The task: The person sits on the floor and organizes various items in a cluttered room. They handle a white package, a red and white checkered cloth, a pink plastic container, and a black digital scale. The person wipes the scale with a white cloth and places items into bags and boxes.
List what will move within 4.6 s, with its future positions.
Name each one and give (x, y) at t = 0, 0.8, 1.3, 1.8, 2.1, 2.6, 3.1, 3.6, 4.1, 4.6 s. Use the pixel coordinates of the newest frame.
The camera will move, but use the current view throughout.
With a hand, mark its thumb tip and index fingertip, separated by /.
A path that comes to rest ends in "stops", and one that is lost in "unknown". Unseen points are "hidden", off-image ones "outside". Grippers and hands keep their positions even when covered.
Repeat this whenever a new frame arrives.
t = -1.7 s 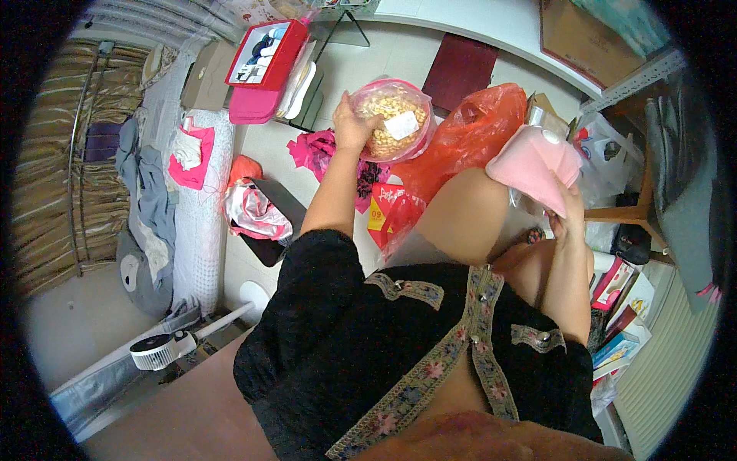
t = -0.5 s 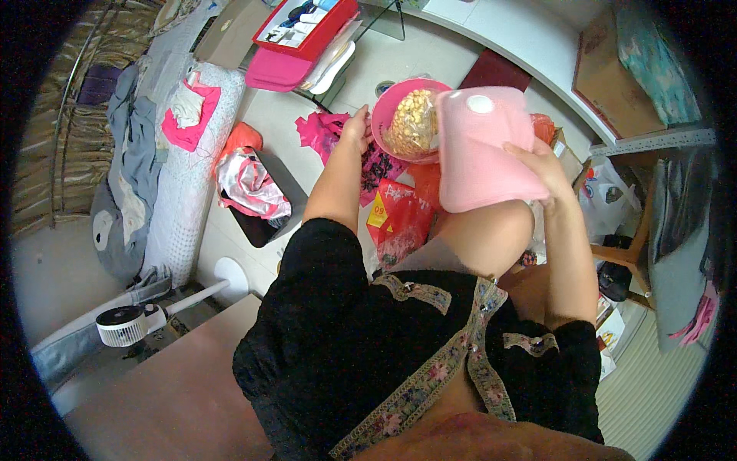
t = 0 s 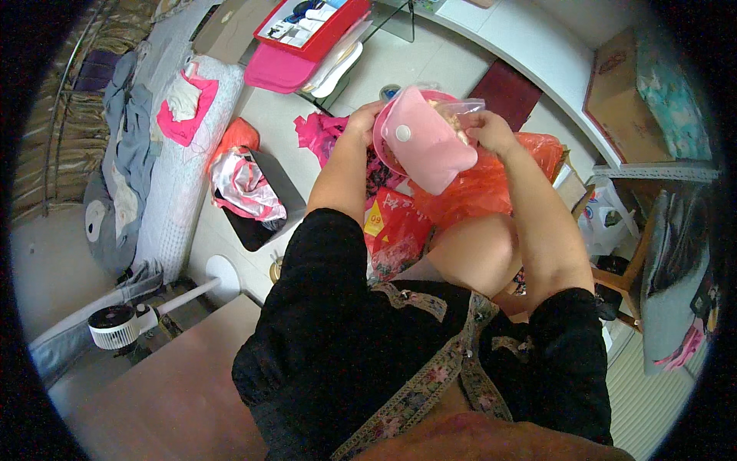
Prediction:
pink pouch with white cap: (424, 141) (422, 148) (428, 150) (449, 119) (574, 181) (561, 329) (508, 331) (498, 260) (490, 289) (504, 283)
clear plastic bag of nuts: (458, 121) (449, 121) (452, 102) (459, 45) (640, 147) (600, 295) (539, 286) (531, 253) (521, 268) (534, 271)
left hand: (380, 102)/(388, 102) (392, 94)/(389, 98) (396, 69)/(402, 75) outside outside (624, 265)/(619, 267) (496, 321)/(510, 305) (497, 241)/(497, 231) (491, 272)/(502, 256) (522, 254)/(521, 252)
right hand: (462, 129)/(461, 119) (460, 166)/(458, 170) (492, 116)/(476, 110) (605, 87)/(559, 61) (709, 223)/(691, 161) (604, 324)/(628, 298) (531, 311)/(548, 291) (538, 288)/(534, 286) (496, 294)/(510, 289) (539, 301)/(550, 288)

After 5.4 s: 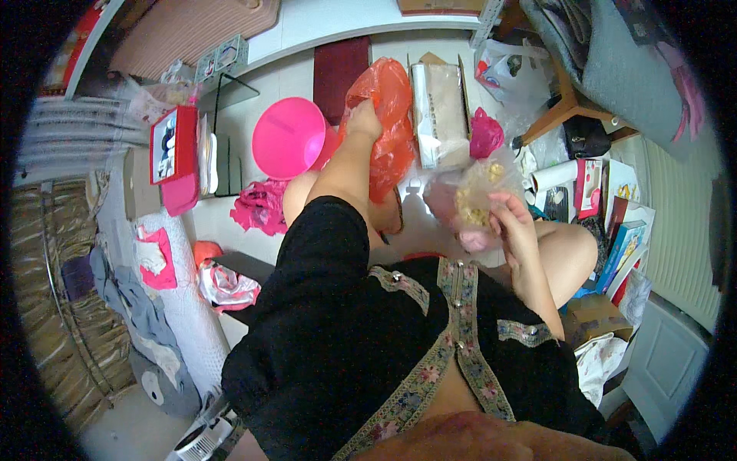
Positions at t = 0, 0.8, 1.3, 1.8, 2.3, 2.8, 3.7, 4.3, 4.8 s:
pink pouch with white cap: (458, 214) (526, 239) (555, 314) (500, 289) (432, 229) (429, 208) (462, 205) hidden hidden
clear plastic bag of nuts: (481, 194) (589, 232) (618, 352) (548, 313) (457, 197) (448, 166) (433, 182) (472, 180) (455, 178)
translucent orange plastic bag: (382, 121) (380, 134) (486, 187) (428, 191) (453, 213) (452, 197) (449, 189) (475, 187) (468, 182)
left hand: (370, 114)/(368, 105) (411, 25)/(428, 35) (562, 7)/(584, 25) (411, 139)/(432, 127) (425, 183)/(426, 174) (424, 171)/(427, 169) (402, 182)/(404, 178) (458, 213)/(453, 210) (446, 139)/(430, 134)
right hand: (493, 206)/(492, 196) (663, 256)/(650, 220) (701, 304)/(694, 272) (657, 203)/(635, 196) (413, 200)/(411, 195) (424, 188)/(418, 172) (485, 203)/(490, 192) (553, 208)/(560, 206) (535, 185)/(544, 185)

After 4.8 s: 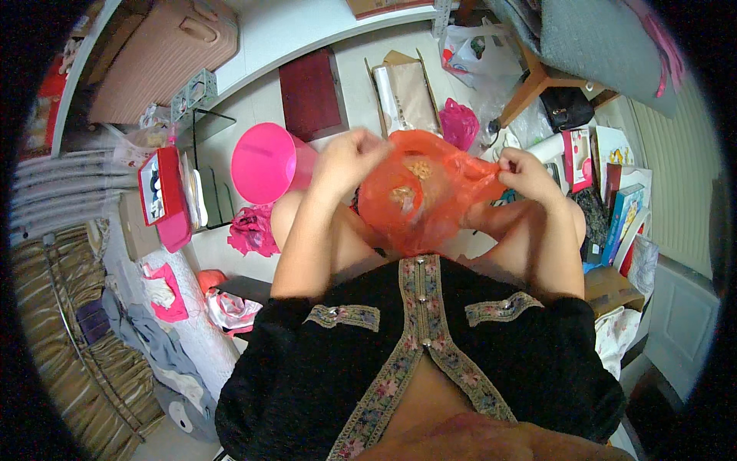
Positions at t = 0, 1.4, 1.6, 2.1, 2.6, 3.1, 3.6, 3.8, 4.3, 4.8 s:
clear plastic bag of nuts: (410, 187) (413, 169) (413, 169) hidden hidden hidden hidden hidden hidden hidden
flat white and beige package: (405, 99) (382, 69) (416, 71) (345, 132) (289, 177) (143, 201) (158, 198) stops
black plastic bin: (244, 300) (244, 300) (244, 300) (244, 300) (244, 300) (244, 300) (244, 300) (244, 300) (244, 300) (269, 319)
red and white checkered cloth: (230, 310) (230, 310) (230, 310) (230, 310) (230, 310) (230, 310) (230, 310) (230, 310) (230, 310) (247, 310)
left hand: (390, 149)/(376, 147) (375, 85)/(364, 76) (376, 107)/(366, 89) (335, 199)/(308, 170) (303, 235)/(278, 213) (165, 216)/(148, 218) (241, 217)/(232, 218) (329, 258)/(324, 255) (325, 307)/(330, 304) (293, 314)/(295, 310)
right hand: (502, 174)/(511, 173) (452, 120)/(459, 92) (437, 121)/(448, 74) (372, 152)/(369, 122) (324, 208)/(314, 171) (322, 198)/(315, 154) (342, 182)/(336, 155) (349, 177)/(341, 153) (345, 186)/(338, 169) (351, 185)/(345, 169)

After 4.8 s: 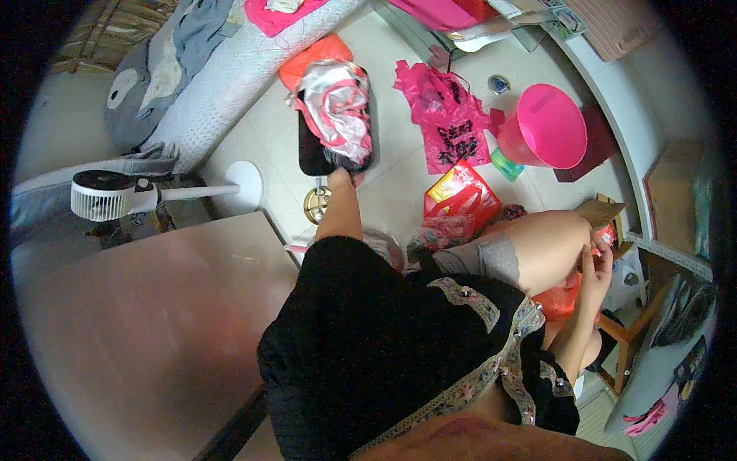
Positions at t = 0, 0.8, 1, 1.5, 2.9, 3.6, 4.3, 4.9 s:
black plastic bin: (334, 141) (355, 150) stops
red and white checkered cloth: (334, 109) (357, 125) (367, 114) stops
stuffed coral drawstring bag: (313, 58) (313, 58) (313, 58) (304, 76) (481, 43) (654, 287) (663, 265) (667, 261)
left hand: (345, 164)/(349, 163) (309, 97)/(303, 89) (323, 84)/(318, 81) (334, 97)/(323, 95) (445, 42)/(464, 18) (664, 238)/(669, 226) (669, 251)/(672, 233) (651, 262)/(660, 223)
right hand: (587, 251)/(593, 240) (514, 191)/(512, 177) (507, 195)/(504, 178) (504, 196)/(506, 177) (565, 184)/(602, 149) (649, 311)/(657, 301) (636, 316)/(651, 297) (647, 297)/(656, 289)

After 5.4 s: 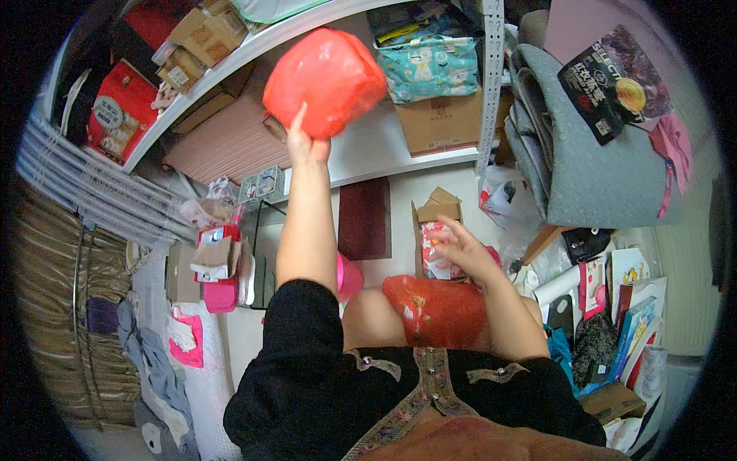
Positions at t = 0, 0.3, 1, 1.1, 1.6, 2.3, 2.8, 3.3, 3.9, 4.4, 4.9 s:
stuffed coral drawstring bag: (325, 83) (341, 44) (406, 20) (417, 20) hidden hidden hidden hidden hidden hidden hidden
left hand: (308, 106)/(302, 93) (318, 52)/(322, 45) outside (401, 0)/outside (387, 25)/(378, 13) (405, 294)/(399, 280) (426, 320)/(418, 303) (420, 328)/(420, 314) (434, 323)/(436, 306) (442, 314)/(446, 293) (468, 278)/(467, 246)
right hand: (439, 247)/(439, 216) (431, 251)/(429, 222) (424, 254)/(422, 231) (425, 255)/(425, 233) (428, 267)/(426, 243) (485, 277)/(489, 260) (437, 365)/(434, 349) (538, 281)/(539, 278) (489, 275)/(485, 254) (505, 253)/(500, 244) (526, 239)/(511, 225)

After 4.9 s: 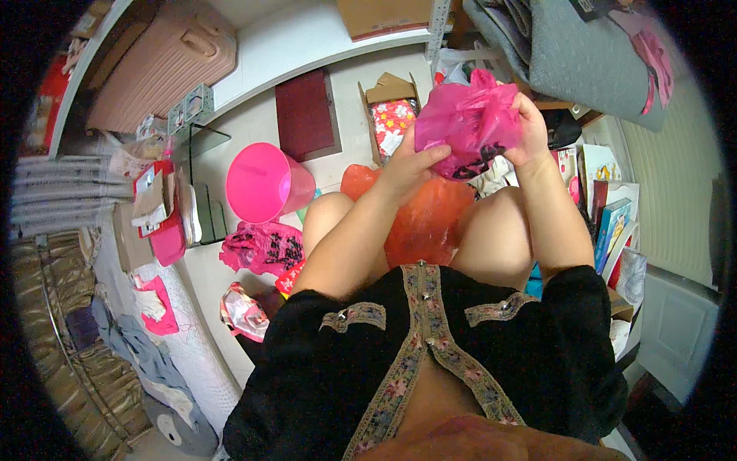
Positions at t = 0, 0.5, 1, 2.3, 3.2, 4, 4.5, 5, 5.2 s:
small knotted pink plastic bag: (466, 127) (410, 115) (191, 224) (142, 198) stops
teal tote bag: (534, 280) hidden hidden hidden (529, 265) (548, 284) (542, 283) (580, 268) (580, 268)
left hand: (446, 146)/(437, 112) (370, 130)/(375, 113) (195, 246)/(193, 227) (154, 206)/(153, 207) (497, 234)/(510, 233) (516, 274)/(530, 274) stops
right hand: (510, 100)/(491, 83) (432, 106)/(415, 99) (378, 146)/(372, 131) (442, 167)/(442, 152) (526, 261)/(547, 258) (502, 264)/(507, 257) (500, 271)/(506, 262) (493, 249)/(509, 227) (500, 241)/(521, 234)

